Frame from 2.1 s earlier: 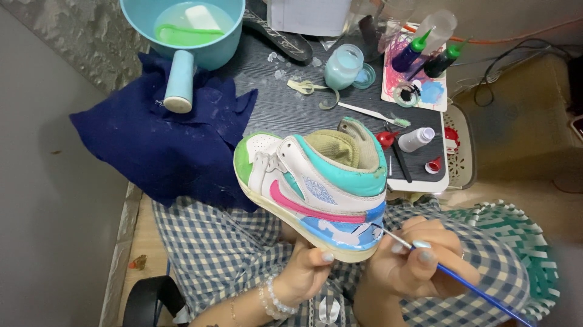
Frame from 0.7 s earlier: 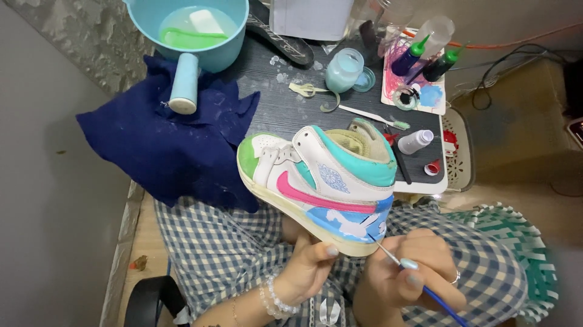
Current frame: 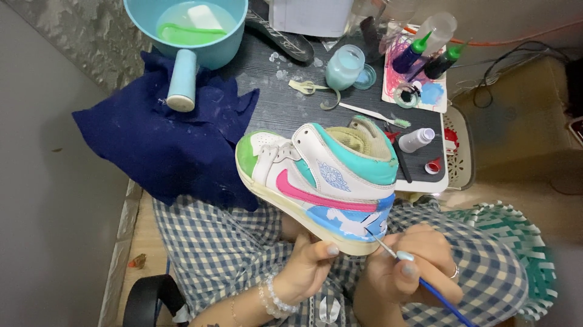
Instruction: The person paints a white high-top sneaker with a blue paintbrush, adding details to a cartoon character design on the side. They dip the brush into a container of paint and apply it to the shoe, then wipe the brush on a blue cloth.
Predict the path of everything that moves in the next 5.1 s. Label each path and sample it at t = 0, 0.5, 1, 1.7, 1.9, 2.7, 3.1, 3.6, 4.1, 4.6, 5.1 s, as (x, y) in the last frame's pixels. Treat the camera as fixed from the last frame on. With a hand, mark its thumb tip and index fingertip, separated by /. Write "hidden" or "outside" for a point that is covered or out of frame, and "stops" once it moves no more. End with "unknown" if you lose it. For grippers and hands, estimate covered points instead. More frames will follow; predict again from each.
colorful white high-top sneaker: (319, 187) (318, 187) (317, 188) (317, 187) (317, 187) (316, 188) (316, 187) (316, 189) (316, 188) (315, 180) (321, 162)
blue paintbrush: (422, 282) (422, 281) (421, 280) (419, 282) (419, 282) (420, 283) (431, 284) (444, 281) (446, 283) (488, 289) (442, 248)
left hand: (338, 246)/(341, 210) (337, 246)/(341, 210) (337, 248)/(339, 210) (336, 248)/(335, 206) (336, 247)/(338, 207) (336, 247)/(342, 212) (335, 246)/(337, 209) (334, 248)/(338, 210) (335, 247)/(336, 207) (334, 240)/(343, 208) (355, 225)/(365, 188)
right hand: (414, 255)/(421, 267) (416, 256)/(421, 267) (412, 256)/(419, 267) (410, 255)/(419, 269) (411, 256)/(418, 270) (408, 257)/(417, 270) (413, 254)/(419, 266) (411, 247)/(416, 260) (419, 251)/(424, 266) (479, 276)/(445, 265) (413, 231)/(461, 198)

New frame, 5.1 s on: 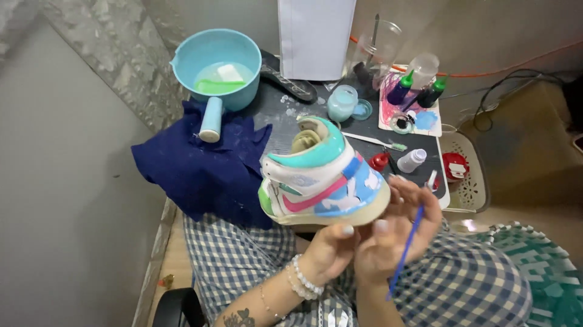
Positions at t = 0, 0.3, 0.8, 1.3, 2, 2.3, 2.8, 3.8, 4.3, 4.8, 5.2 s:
colorful white high-top sneaker: (321, 177) (319, 174) (313, 175) (314, 178) (306, 220) (306, 214) (292, 201) (289, 196) (287, 197) (286, 197) (299, 196)
blue paintbrush: (412, 234) (405, 222) (400, 214) (393, 210) (491, 204) (424, 130) (370, 70) (439, 73) (446, 109) (454, 104) (448, 107)
left hand: (351, 230)/(361, 199) (349, 222)/(363, 192) (314, 293)/(310, 255) (296, 198)/(291, 177) (289, 212)/(292, 202) (281, 207)/(285, 194) (272, 202)/(270, 190) (271, 194)/(267, 187) unknown
right hand: (386, 221)/(425, 194) (368, 202)/(416, 178) (365, 201)/(407, 171) (357, 205)/(403, 170) (488, 191)/(474, 177) (454, 25)/(456, 39) (357, 80)/(359, 82) (414, 78)/(413, 80) (425, 109)/(424, 109) (434, 106)/(433, 109) (435, 108)/(434, 111)

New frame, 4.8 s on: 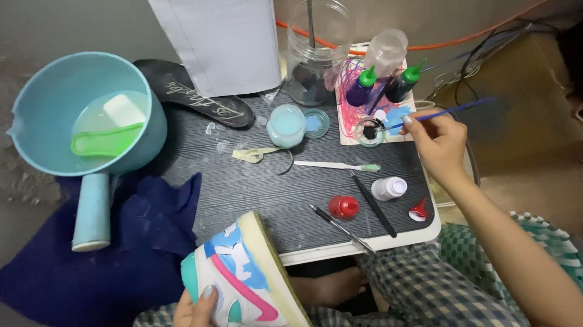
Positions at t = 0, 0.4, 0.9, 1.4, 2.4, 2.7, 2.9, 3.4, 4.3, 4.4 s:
colorful white high-top sneaker: (239, 277) (251, 286) (247, 300) (247, 297) (253, 299) (253, 325) outside outside outside outside
blue paintbrush: (435, 114) (427, 115) (436, 119) (438, 119) (436, 113) (438, 113) (493, 85) outside outside outside
left hand: (213, 287)/(208, 268) (219, 287)/(225, 266) (216, 300)/(221, 275) (215, 301)/(221, 273) (225, 304)/(230, 280) outside/(232, 301) outside outside outside outside
right hand: (408, 118)/(407, 122) (410, 116)/(409, 121) (420, 117)/(417, 120) (425, 117)/(422, 120) (420, 114)/(421, 120) (433, 110)/(432, 116) (520, 85)/(507, 80) outside outside outside

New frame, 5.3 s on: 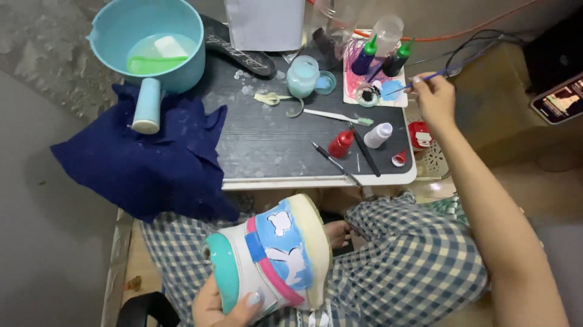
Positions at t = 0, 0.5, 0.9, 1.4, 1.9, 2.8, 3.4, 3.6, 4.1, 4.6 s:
colorful white high-top sneaker: (269, 257) (269, 250) (277, 245) (277, 258) (280, 271) stops
blue paintbrush: (433, 76) (419, 76) (454, 62) (471, 188) (361, 318) (350, 319) (351, 316) (350, 316) (348, 319) (349, 321)
left hand: (256, 292)/(243, 259) (256, 283)/(243, 251) (262, 274)/(251, 243) (264, 279)/(263, 247) (272, 308)/(269, 265) (274, 314)/(269, 272) stops
right hand: (416, 79)/(412, 79) (404, 78)/(401, 82) (427, 64)/(423, 66) (434, 194)/(418, 191) outside/(378, 321) (355, 312)/(355, 323) (350, 280)/(354, 322) (348, 283)/(356, 323) (344, 279)/(348, 319) (343, 278)/(347, 316)

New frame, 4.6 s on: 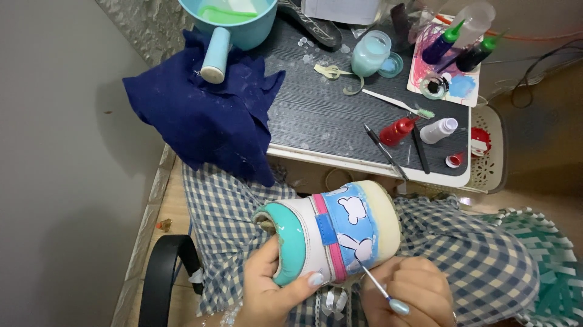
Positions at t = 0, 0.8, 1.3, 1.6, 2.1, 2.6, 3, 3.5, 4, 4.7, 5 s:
colorful white high-top sneaker: (328, 233) (326, 234) (317, 227) stops
blue paintbrush: (389, 298) (401, 310) (373, 296) (372, 295) (369, 295) (365, 297) (364, 299) (361, 300) (360, 302) (378, 299) (376, 297)
left hand: (317, 273)/(313, 233) (316, 272)/(312, 232) (308, 264)/(304, 227) stops
right hand: (388, 256)/(390, 292) outside/(401, 303) (383, 307)/(372, 299) (372, 285)/(370, 297) (367, 260)/(368, 293) (374, 246)/(367, 289) (368, 250)/(363, 293) (365, 261)/(361, 295) (364, 261)/(361, 296) (391, 326)/(380, 301) outside/(378, 300)

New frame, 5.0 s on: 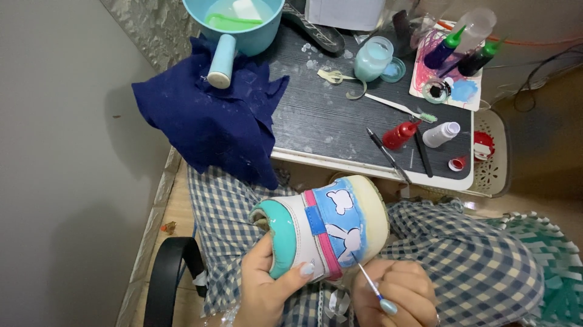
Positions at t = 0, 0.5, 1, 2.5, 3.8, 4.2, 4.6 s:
right hand: outside/(381, 300) (386, 320)/(377, 298) (378, 260)/(377, 291) (383, 285)/(377, 296) (396, 317)/(383, 296) (397, 321)/(385, 300) (369, 259)/(368, 292)

